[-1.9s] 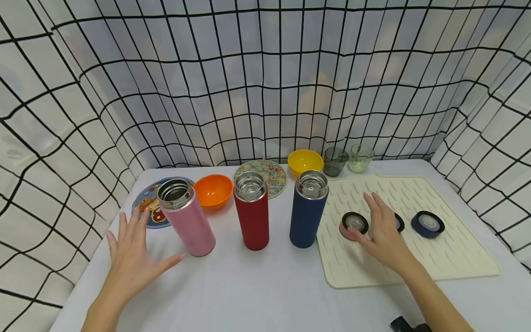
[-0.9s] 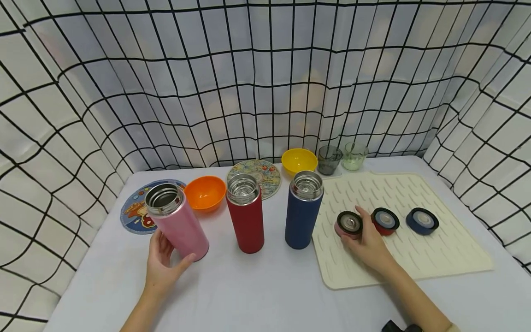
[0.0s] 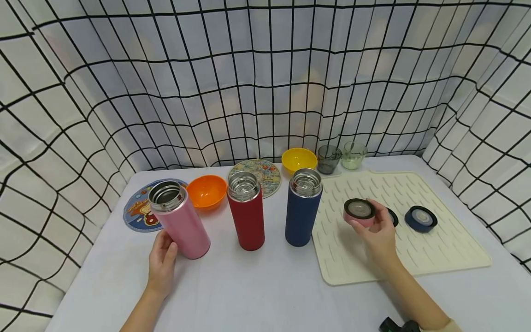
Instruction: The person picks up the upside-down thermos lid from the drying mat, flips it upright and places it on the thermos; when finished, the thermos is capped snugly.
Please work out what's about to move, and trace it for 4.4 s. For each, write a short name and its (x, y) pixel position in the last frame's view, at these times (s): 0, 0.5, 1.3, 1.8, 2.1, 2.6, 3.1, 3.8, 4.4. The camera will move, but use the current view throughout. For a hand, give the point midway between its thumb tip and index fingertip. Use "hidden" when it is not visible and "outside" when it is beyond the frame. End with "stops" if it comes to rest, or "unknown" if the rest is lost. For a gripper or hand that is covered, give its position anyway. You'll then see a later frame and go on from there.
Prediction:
pink thermos lid: (359, 212) (353, 216) (275, 191) (228, 182) (190, 190) (164, 190) stops
right hand: (347, 211) (346, 208) (265, 196) (218, 184) (178, 195) (151, 194) (146, 189) (147, 191) (153, 191)

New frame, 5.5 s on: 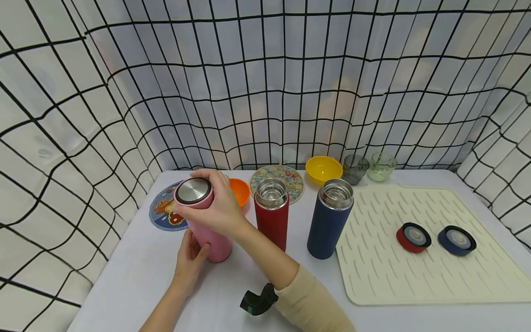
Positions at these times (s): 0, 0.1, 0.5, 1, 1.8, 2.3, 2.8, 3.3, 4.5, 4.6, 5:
right hand: (176, 190) (176, 185) (178, 181) (184, 182) (184, 183) (183, 190) (185, 189) (186, 185) (187, 188) stops

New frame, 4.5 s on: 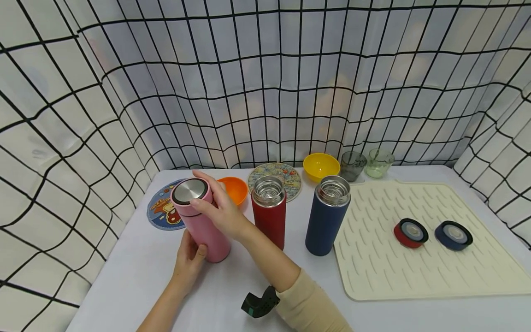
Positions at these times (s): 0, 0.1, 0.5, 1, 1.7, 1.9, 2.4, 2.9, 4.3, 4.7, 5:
left hand: (196, 229) (195, 228) (196, 228) (196, 229) (196, 228) (195, 228) (195, 229) (197, 233) (255, 216) (263, 224) (260, 223)
right hand: (183, 187) (184, 187) (182, 189) (187, 191) (181, 191) (181, 191) (182, 192) (188, 200) (403, 213) (397, 221) (400, 220)

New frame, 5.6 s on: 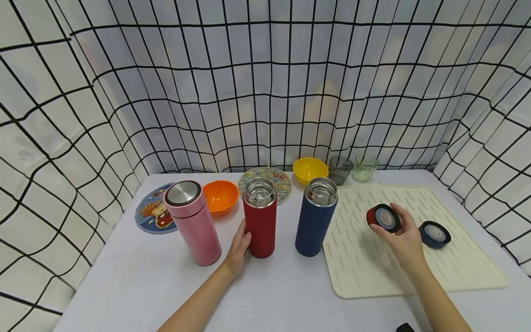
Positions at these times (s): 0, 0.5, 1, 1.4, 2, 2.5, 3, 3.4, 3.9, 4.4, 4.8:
red thermos lid: (383, 219) (367, 210) (314, 200) (283, 186) (274, 180) (256, 180) stops
right hand: (371, 214) (355, 207) (305, 203) (273, 188) (259, 184) (241, 182) (248, 185) (247, 185) (249, 183) (250, 181) (251, 179)

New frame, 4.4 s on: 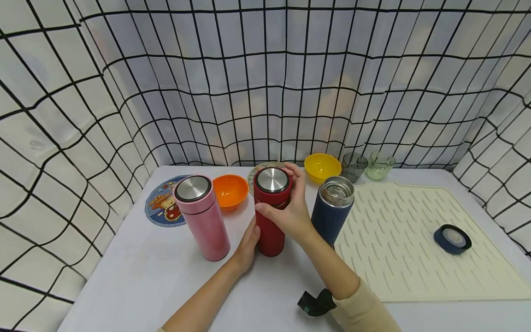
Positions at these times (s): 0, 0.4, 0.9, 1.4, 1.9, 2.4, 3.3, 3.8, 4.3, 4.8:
left hand: (253, 214) (255, 215) (257, 215) (256, 215) (259, 218) (264, 221) stops

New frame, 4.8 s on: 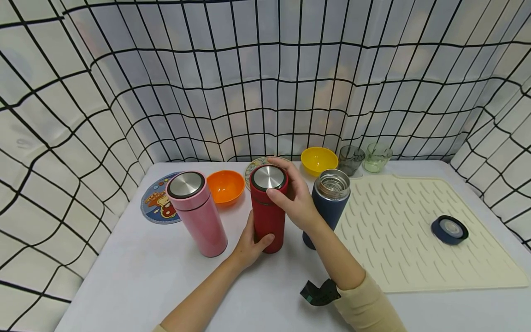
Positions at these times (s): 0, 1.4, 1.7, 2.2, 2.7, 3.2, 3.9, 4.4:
left hand: (262, 217) (262, 218) (262, 218) (262, 218) (256, 218) (256, 226) (302, 242) (302, 225)
right hand: (260, 172) (259, 174) (258, 178) (257, 178) (262, 175) (308, 176) (442, 191) (447, 215)

